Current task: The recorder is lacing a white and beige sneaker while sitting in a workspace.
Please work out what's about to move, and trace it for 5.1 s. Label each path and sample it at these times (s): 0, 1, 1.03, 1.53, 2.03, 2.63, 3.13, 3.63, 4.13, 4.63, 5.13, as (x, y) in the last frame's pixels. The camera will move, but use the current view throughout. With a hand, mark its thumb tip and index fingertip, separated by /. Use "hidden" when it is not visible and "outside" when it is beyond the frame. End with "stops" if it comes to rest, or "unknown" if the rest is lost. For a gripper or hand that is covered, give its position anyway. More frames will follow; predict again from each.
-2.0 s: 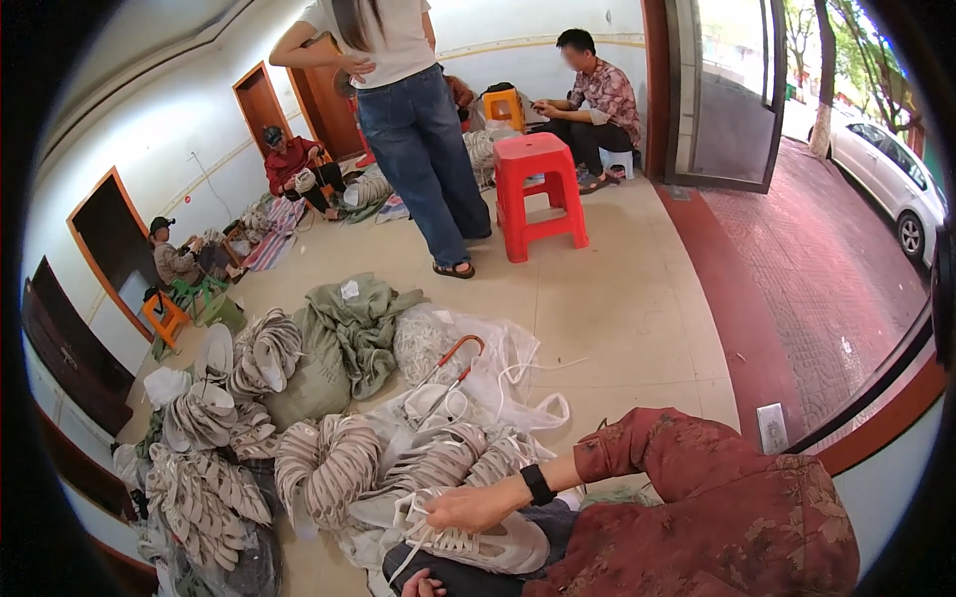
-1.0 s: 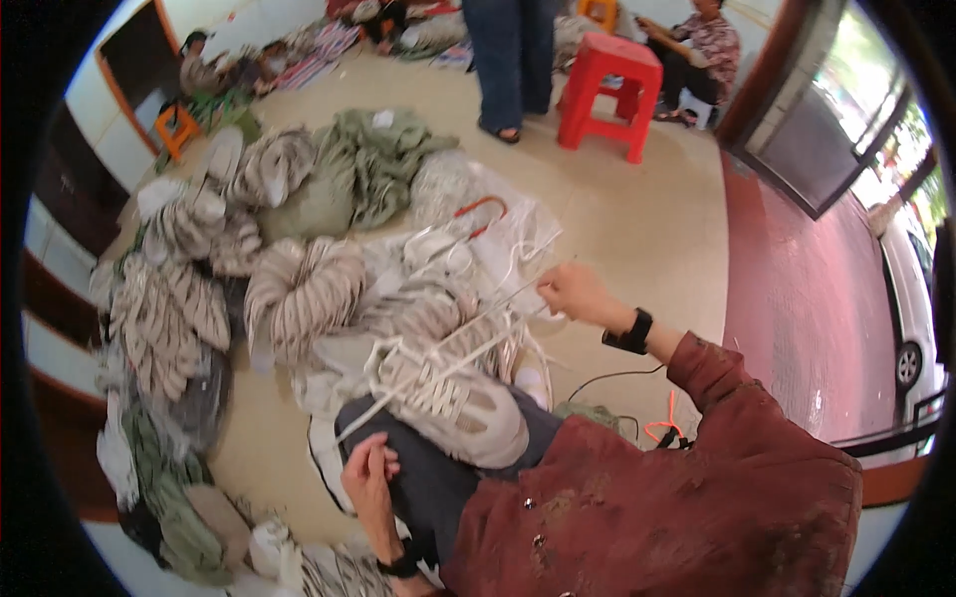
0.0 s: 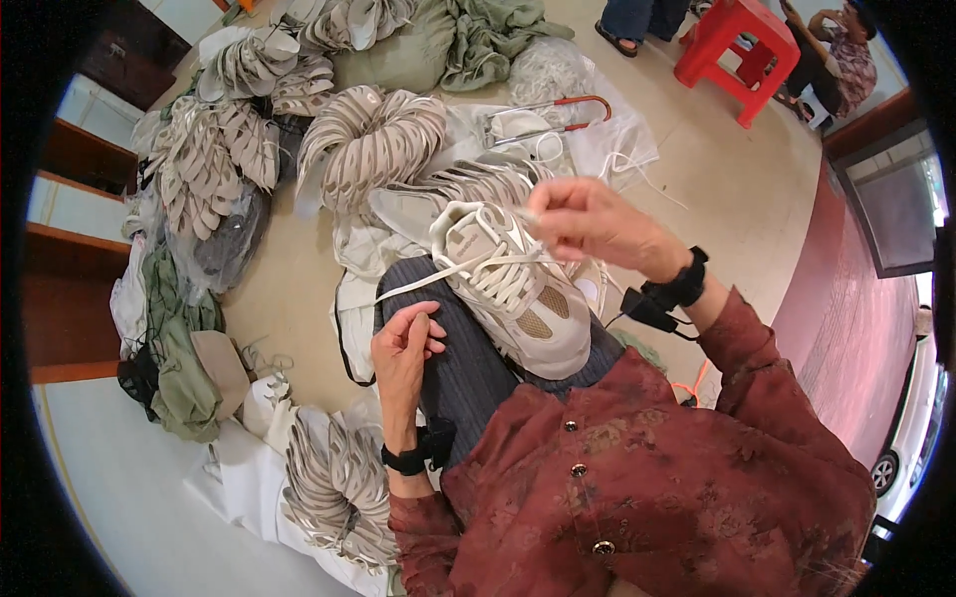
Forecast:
white shoelace: (500, 275) (488, 279) (482, 286) (476, 281) (477, 284) (478, 284) (478, 285) (483, 285) (483, 283) (483, 284) (483, 291)
right hand: (539, 218)/(542, 226) (480, 233)/(476, 223) (470, 248)/(466, 235) (485, 273)/(472, 257) (475, 273)/(468, 258) (489, 277)/(482, 261) (491, 276)/(487, 261) (484, 275)/(481, 261) (492, 277)/(473, 259) (491, 271)/(480, 260) (494, 281)/(490, 266)

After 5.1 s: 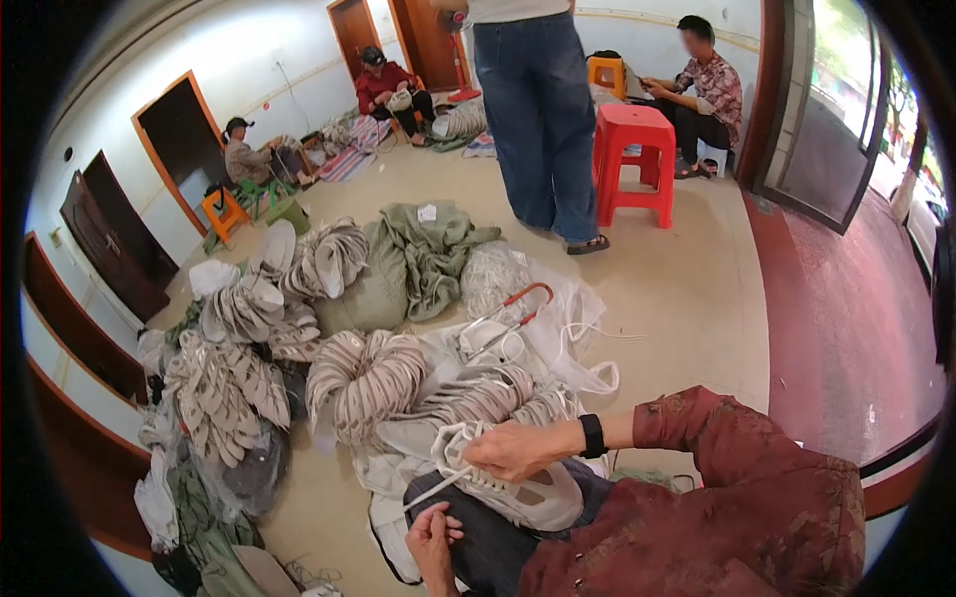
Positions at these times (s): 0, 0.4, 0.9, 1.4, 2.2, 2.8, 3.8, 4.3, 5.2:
white and beige sneaker: (511, 484) (504, 468) (509, 470) (503, 471) (502, 479) (504, 483) (499, 482) (479, 476) (500, 473)
white shoelace: (484, 478) (494, 460) (499, 460) (495, 462) (490, 474) (482, 483) (482, 482) (486, 473) (483, 469)
left hand: (438, 510)/(448, 505) (436, 506)/(445, 500) (439, 506)/(449, 500) (437, 506)/(448, 498) (438, 503)/(449, 497) (439, 504)/(449, 496) (439, 501)/(450, 495) (456, 486)/(481, 494) (233, 531)/(248, 525)
right hand: (490, 468)/(484, 458) (538, 421)/(538, 410) (554, 403)/(543, 394) (505, 435)/(507, 431) (485, 461)/(477, 461) (485, 470)/(477, 470) (491, 489)/(487, 488) outside (520, 454)/(506, 451)

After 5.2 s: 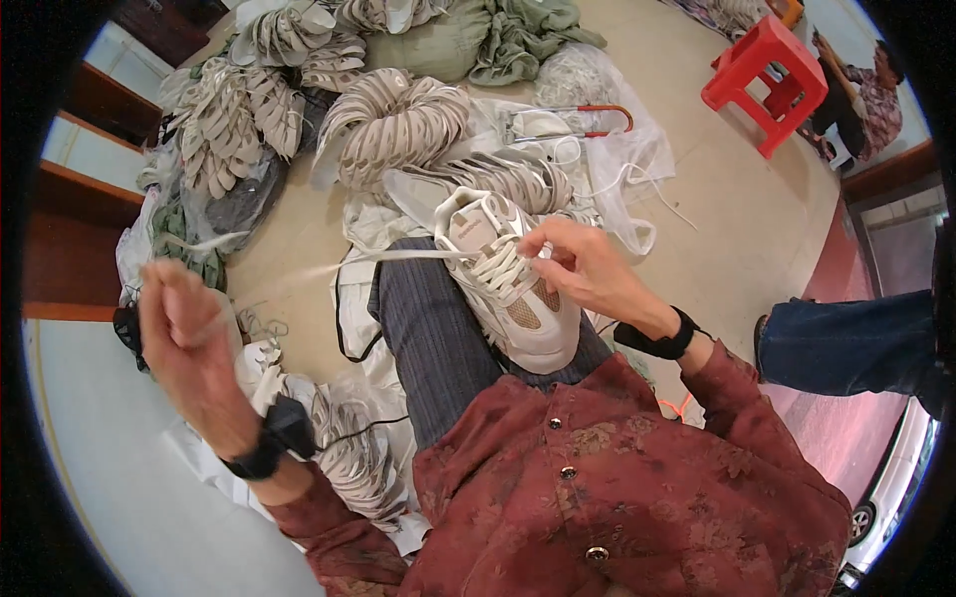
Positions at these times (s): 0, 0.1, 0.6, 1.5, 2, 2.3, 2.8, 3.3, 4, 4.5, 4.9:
left hand: (152, 280)/(171, 272) (129, 223)/(145, 201) (444, 267)/(453, 257) (476, 272)/(471, 258) (481, 263)/(470, 260) (488, 262)/(486, 269) (483, 263)/(482, 271) (492, 280)/(479, 286) (454, 265)/(454, 255) (210, 280)/(219, 265) (177, 326)/(179, 308)
right hand: (540, 268)/(527, 256) (542, 249)/(530, 236) (506, 211)/(499, 207) (511, 259)/(488, 236) (511, 247)/(494, 236) (641, 205)/(616, 183) (719, 159)/(704, 143) (736, 159)/(725, 141) (734, 163)/(722, 147) (720, 182)/(715, 173) (587, 231)/(576, 221)

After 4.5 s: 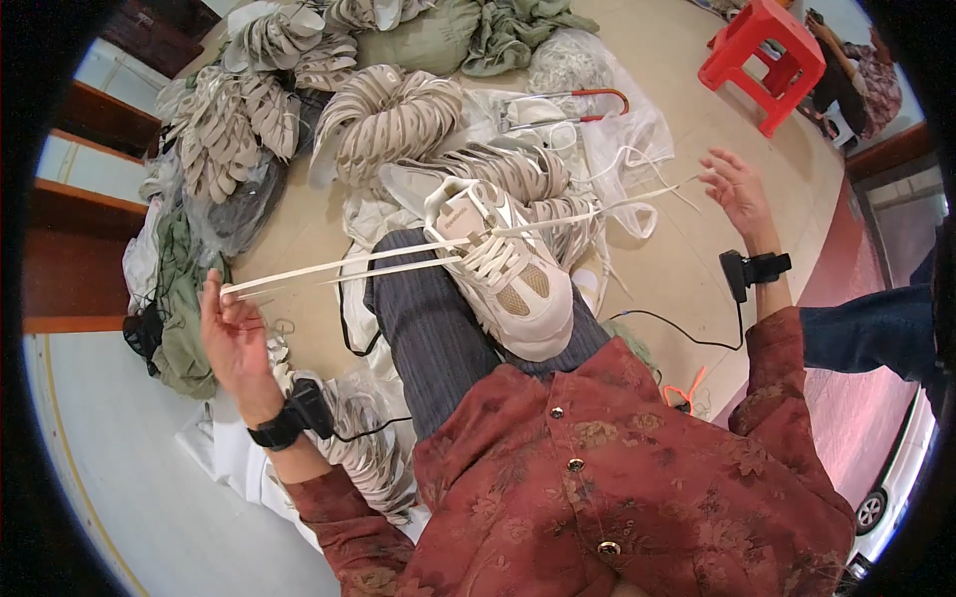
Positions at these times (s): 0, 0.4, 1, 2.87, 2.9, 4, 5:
white and beige sneaker: (500, 269) (500, 269) (501, 273) (481, 279) (489, 276) (496, 270) (498, 252)
white shoelace: (490, 254) (489, 255) (461, 263) (463, 266) (471, 263) (476, 266) (494, 250)
left hand: (208, 284)/(216, 269) (181, 331)/(182, 313) (369, 315)/(381, 306) (202, 312)/(208, 304) (226, 306)/(234, 300) (410, 294)/(422, 286) (486, 283)/(491, 300)
right hand: (714, 158)/(709, 150) (574, 214)/(563, 204) (473, 263)/(466, 260) (517, 269)/(507, 263) (517, 265)/(505, 260) (495, 286)/(493, 277) (512, 414)/(502, 399)

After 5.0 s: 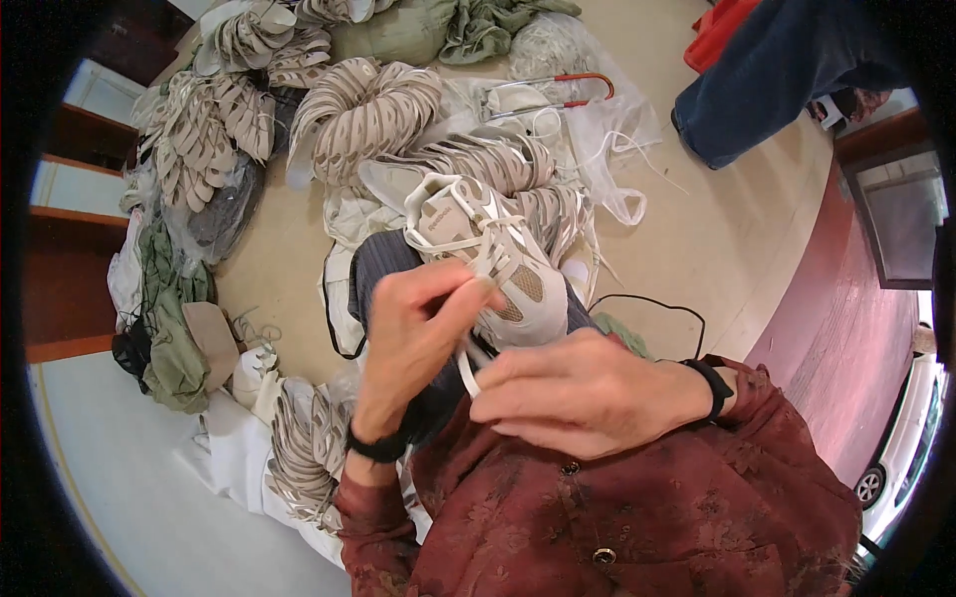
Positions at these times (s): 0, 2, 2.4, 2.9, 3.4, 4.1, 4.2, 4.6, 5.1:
white and beige sneaker: (490, 254) (491, 271) (490, 267) (492, 266) (491, 267) (489, 271) (489, 272) (491, 267) (496, 275)
white shoelace: (487, 254) (475, 262) (488, 255) (487, 251) (485, 255) (485, 264) (482, 263) (483, 252) (448, 257)
left hand: (480, 288)/(485, 305) (358, 301)/(364, 287) (399, 301)/(409, 288) (401, 294)/(411, 285) (402, 296)/(413, 286) (397, 301)/(402, 288) (391, 302)/(404, 293) (394, 294)/(407, 285) (395, 294)/(408, 283)
right hand: (514, 429)/(503, 416) (492, 250)/(488, 242) (576, 230)/(590, 230) (620, 219)/(616, 205) (536, 212)/(537, 209) (508, 234)/(506, 224) (504, 233)/(502, 217) (535, 166)/(538, 145) (462, 268)/(455, 248)

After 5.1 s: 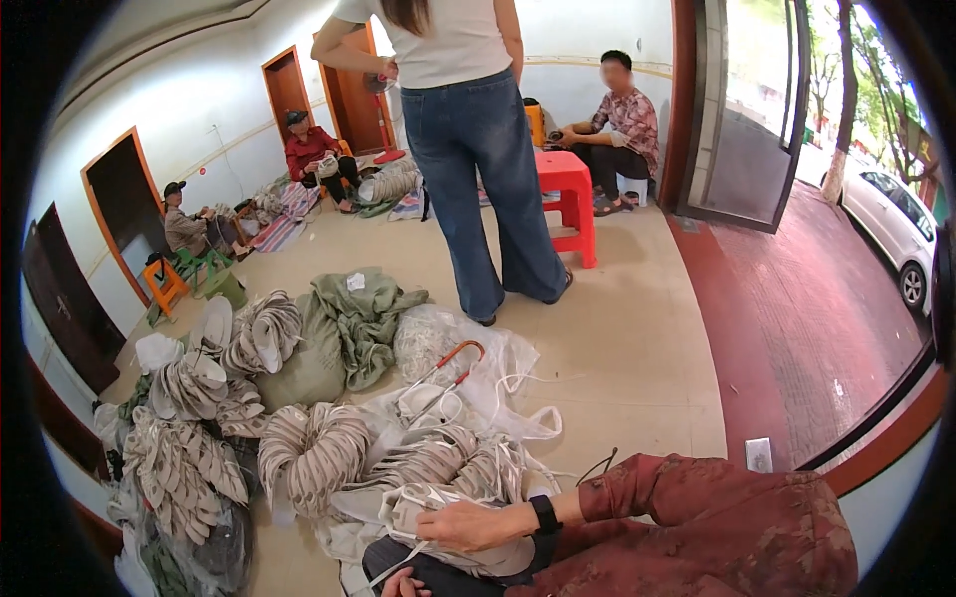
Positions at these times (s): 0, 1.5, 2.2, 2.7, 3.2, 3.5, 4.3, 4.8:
white shoelace: (426, 542) (447, 523) (447, 523) (447, 523) (447, 523) (447, 523) (457, 533) (458, 534)
left hand: (405, 579)/(411, 570) (418, 574)/(436, 577) outside/(264, 585) (258, 515)/(247, 498) (263, 505)/(259, 495) (285, 487)/(284, 481) (381, 574)/(381, 565) (485, 554)/(464, 558)
right hand: (442, 544)/(428, 534) outside outside (431, 371)/(420, 347) (541, 483)/(541, 489) (544, 501)/(541, 505) (495, 507)/(491, 505) (478, 506)/(475, 503)

